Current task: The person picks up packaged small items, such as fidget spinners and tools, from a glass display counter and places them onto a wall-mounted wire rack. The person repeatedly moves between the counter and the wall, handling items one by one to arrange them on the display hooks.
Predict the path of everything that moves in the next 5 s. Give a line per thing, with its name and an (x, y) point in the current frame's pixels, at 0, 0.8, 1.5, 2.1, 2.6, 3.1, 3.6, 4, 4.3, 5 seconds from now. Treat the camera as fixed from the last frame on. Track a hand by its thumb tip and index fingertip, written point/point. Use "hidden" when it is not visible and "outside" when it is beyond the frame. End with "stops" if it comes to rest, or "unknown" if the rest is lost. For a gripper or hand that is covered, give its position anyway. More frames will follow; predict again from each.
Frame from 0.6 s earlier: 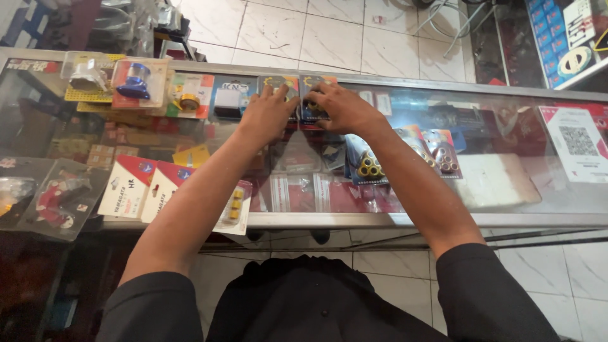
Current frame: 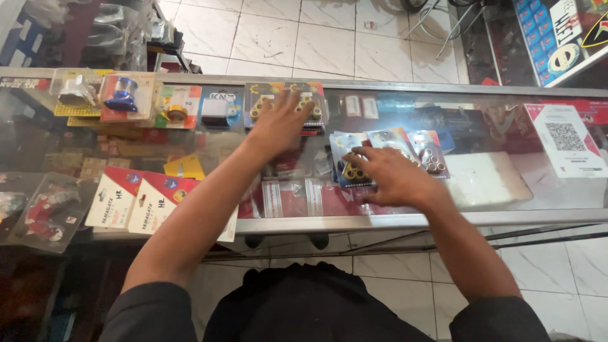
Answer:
blister pack of yellow rollers: (353, 160) (344, 110) (352, 109) (346, 108) stops
blister pack of yellow rollers: (391, 150) (391, 150) (391, 150) (401, 135) (389, 111) (388, 105) (391, 102) (389, 101) (391, 103) (396, 102)
left hand: (294, 134)/(311, 101) (314, 129)/(328, 113) (325, 143)/(341, 102) (350, 128)/(365, 114) (349, 133)/(364, 115) (349, 133)/(364, 113) (374, 139)/(374, 113) (377, 131)/(374, 114) (377, 134)/(376, 117) (366, 125)/(372, 106)
right hand: (360, 203)/(341, 154) (353, 132)/(340, 105) (381, 149)/(374, 105) (402, 160)/(391, 128) (392, 132)/(379, 102) (387, 128)/(376, 97) (395, 105)/(408, 77) (397, 102)/(400, 91) (395, 109)/(401, 94) (394, 118)/(405, 91)

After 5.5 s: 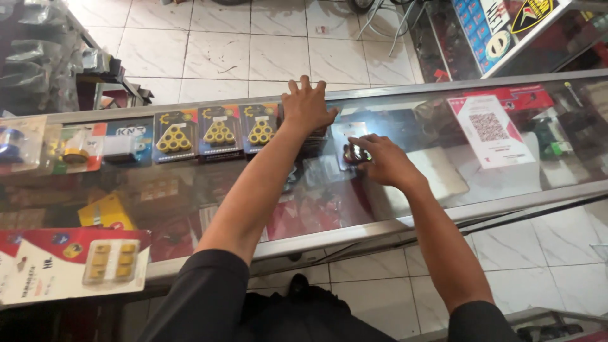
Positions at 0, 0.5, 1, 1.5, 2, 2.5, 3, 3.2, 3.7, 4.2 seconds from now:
blister pack of dark red rollers: (354, 145) (341, 123) (336, 124) stops
yellow blister pack with silver part: outside outside outside outside outside outside outside outside outside (201, 293)
left hand: (335, 111)/(319, 86) (320, 105)/(308, 92) (345, 122)/(325, 89) (121, 259)/(107, 242) outside outside outside outside outside outside/(135, 268)
right hand: (362, 168)/(350, 139) (349, 141)/(337, 117) (353, 139)/(350, 119) (355, 124)/(356, 109) (43, 290)/(27, 250) outside outside outside outside outside/(216, 292)

